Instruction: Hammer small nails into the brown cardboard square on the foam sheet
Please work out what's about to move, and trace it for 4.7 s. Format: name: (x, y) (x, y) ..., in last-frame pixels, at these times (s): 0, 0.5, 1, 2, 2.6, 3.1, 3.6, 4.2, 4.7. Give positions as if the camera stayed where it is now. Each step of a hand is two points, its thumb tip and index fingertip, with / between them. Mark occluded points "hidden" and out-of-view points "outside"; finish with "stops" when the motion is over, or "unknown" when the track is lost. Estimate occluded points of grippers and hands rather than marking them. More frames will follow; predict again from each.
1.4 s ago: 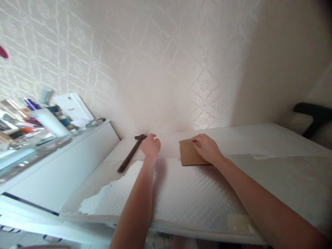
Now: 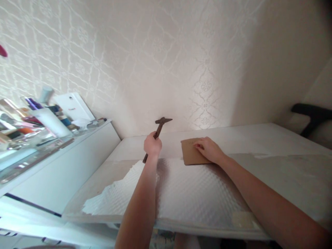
dark wooden-handled hammer: (155, 138) (188, 132) (197, 134) (211, 139) (221, 142) (222, 142) (225, 146) (227, 147) (229, 147)
brown cardboard square: (196, 151) (196, 151) (196, 151) (196, 151) (201, 151) (200, 150) (201, 151) (202, 155) (205, 160)
left hand: (157, 139)/(157, 132) (189, 139)/(183, 131) (199, 144)/(192, 134) (186, 140)/(181, 134) (191, 150)/(183, 144) (191, 152)/(184, 146) (192, 154)/(184, 146) (194, 159)/(185, 149) (197, 162)/(187, 154)
right hand: (197, 146)/(193, 146) (190, 138)/(187, 137) (192, 136)/(194, 138) (203, 134)/(205, 139) (216, 141)/(215, 142) (217, 142)/(215, 143) (220, 144)/(222, 142) (218, 138)/(217, 136) (199, 154)/(198, 153)

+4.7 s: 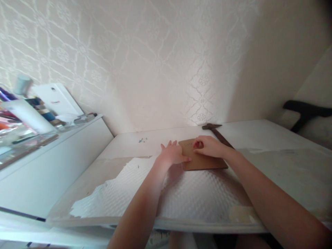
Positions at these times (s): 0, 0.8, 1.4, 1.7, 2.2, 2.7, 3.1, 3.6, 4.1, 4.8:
small metal nail: (195, 150) (194, 149) (190, 145) (189, 143) (188, 143) (181, 157) (181, 157) (181, 157) hidden hidden
left hand: (194, 159)/(183, 150) (194, 162)/(185, 151) (185, 146)/(189, 147) (185, 143)/(188, 143) (185, 144)/(188, 145) (184, 147)/(186, 148) (179, 156)/(177, 154) (173, 160)/(174, 157) (175, 155)/(177, 157) (178, 150)/(179, 149)
right hand: (195, 151)/(194, 149) (196, 148)/(194, 150) (194, 145)/(191, 145) (194, 143)/(191, 144) (192, 145)/(190, 145) (192, 152)/(188, 147) (191, 159)/(187, 148) (190, 157)/(186, 146) (190, 153)/(186, 143) (190, 153)/(186, 144)

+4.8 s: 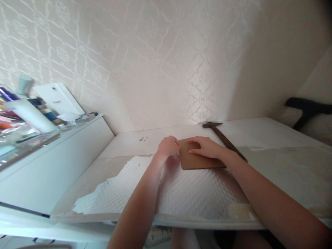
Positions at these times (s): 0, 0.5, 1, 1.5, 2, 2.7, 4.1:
dark wooden-handled hammer: (226, 140) (226, 140) (226, 140) (225, 140) (219, 133) (215, 131) (218, 133)
left hand: (178, 148)/(179, 148) (181, 144)/(184, 143) (183, 144)/(185, 144) (183, 143)/(186, 143) (183, 144)/(186, 143) (181, 137)/(184, 141) (182, 143)/(183, 140)
right hand: (190, 151)/(186, 142) (190, 151)/(184, 142) (197, 141)/(197, 136) (219, 137)/(219, 132) (217, 134)/(215, 121) (204, 131)/(203, 122) (207, 136)/(201, 131)

